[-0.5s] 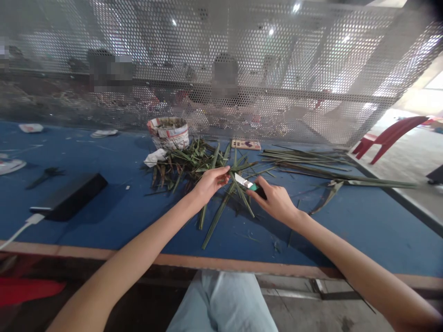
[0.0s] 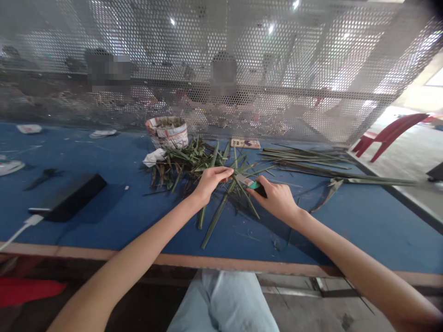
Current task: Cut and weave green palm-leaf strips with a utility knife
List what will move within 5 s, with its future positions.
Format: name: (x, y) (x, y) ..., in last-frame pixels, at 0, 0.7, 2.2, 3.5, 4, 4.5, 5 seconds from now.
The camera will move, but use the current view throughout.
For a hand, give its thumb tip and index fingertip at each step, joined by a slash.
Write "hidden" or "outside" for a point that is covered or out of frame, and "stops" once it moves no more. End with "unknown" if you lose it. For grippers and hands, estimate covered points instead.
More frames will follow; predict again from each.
green and black utility knife: (258, 187) (259, 187) (261, 187) (264, 196) stops
woven palm-leaf piece with long stem: (236, 174) (238, 178) (238, 178) (239, 178) (241, 183) stops
left hand: (235, 171)/(235, 173) (237, 177)/(238, 177) (237, 175)/(237, 177) (235, 174)/(235, 176) (239, 178)/(238, 182) stops
right hand: (249, 189)/(257, 185) (251, 188)/(258, 184) (252, 187)/(259, 182) (248, 193)/(245, 177) (250, 191)/(246, 199) (246, 192)/(245, 208) (247, 189)/(243, 204)

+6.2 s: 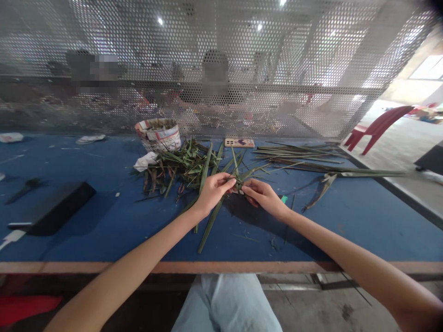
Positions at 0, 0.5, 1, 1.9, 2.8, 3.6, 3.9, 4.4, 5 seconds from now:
left hand: (238, 180)/(237, 180) (240, 183)/(239, 183) (239, 182)/(238, 181) (243, 189)/(243, 185) (240, 187)/(240, 186) (243, 187)/(243, 192) (245, 195)/(244, 193) (240, 186)/(239, 188) (241, 186)/(239, 187)
right hand: (242, 187)/(245, 193) (243, 187)/(245, 197) (241, 190)/(243, 193) (245, 188)/(245, 186) (255, 175)/(255, 177) (250, 176)/(253, 182) (245, 183)/(248, 188) (252, 179)/(244, 188) (243, 188)/(243, 187)

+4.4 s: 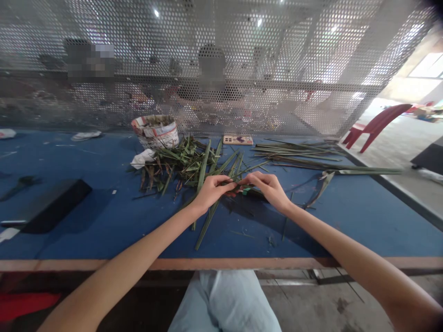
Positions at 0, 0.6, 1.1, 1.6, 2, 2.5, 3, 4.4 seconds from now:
left hand: (238, 183)/(236, 185) (239, 184)/(237, 185) (238, 185)/(236, 183) (237, 185)/(237, 186) (236, 183)/(237, 185) (234, 186)/(237, 187) (233, 184)/(237, 187) (229, 180)/(234, 184)
right hand: (249, 176)/(242, 186) (241, 185)/(241, 185) (241, 186)/(240, 187) stops

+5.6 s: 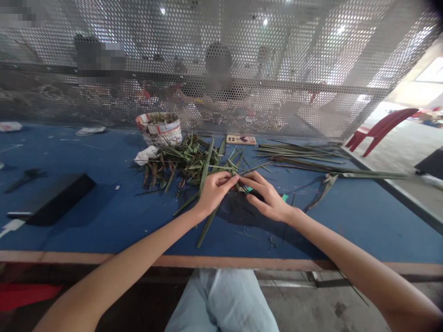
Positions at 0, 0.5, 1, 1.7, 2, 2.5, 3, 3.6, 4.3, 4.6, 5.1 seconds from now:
woven palm-leaf piece with long stem: (238, 179) (244, 177) (242, 183) (242, 186) stops
left hand: (239, 177)/(237, 186) (240, 182)/(235, 188) (235, 175)/(235, 178) (238, 180)/(238, 183) (246, 187)/(242, 188) (246, 189)/(244, 191) (245, 189)/(245, 190) (245, 191)/(245, 190) (245, 194)/(245, 192) (246, 194)/(245, 190) (244, 191)/(245, 194)
right hand: (248, 195)/(234, 179) (251, 175)/(248, 181) (246, 184)/(247, 187) (243, 188)/(244, 187) (243, 189)/(244, 189) (245, 185)/(244, 181) (245, 185)/(243, 181) (246, 185)/(246, 185) stops

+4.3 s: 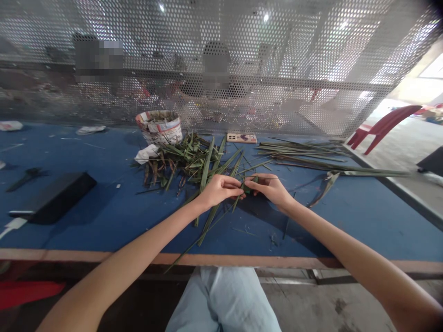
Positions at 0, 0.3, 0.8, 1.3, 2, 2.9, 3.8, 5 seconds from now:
woven palm-leaf piece with long stem: (244, 185) (245, 186) (244, 186) (243, 185) (243, 184) (244, 185) (243, 184) (235, 170)
left hand: (246, 192)/(246, 190) (246, 192)/(245, 189) (244, 189)/(245, 192) (243, 189)/(245, 192) (243, 187)/(244, 190) (241, 187)/(242, 190) (242, 184)/(243, 188) (229, 169)/(227, 170)
right hand: (246, 183)/(244, 183) (245, 183)/(244, 183) (244, 185)/(244, 186) (243, 185)/(240, 185) (244, 182)/(243, 183) (243, 185)/(243, 186) (244, 184)/(244, 184) (268, 172)/(268, 156)

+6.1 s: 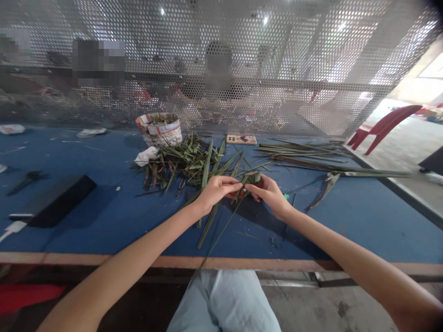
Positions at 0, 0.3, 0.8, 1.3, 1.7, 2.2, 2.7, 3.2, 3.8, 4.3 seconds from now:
right hand: (244, 184)/(247, 181) (243, 186)/(254, 165) (238, 206)/(238, 193) (240, 201)/(237, 197) (238, 203)/(234, 195) (251, 182)/(249, 183) (242, 195)/(241, 188) (243, 194)/(243, 189) (245, 190)/(241, 188) (244, 186)/(244, 186)

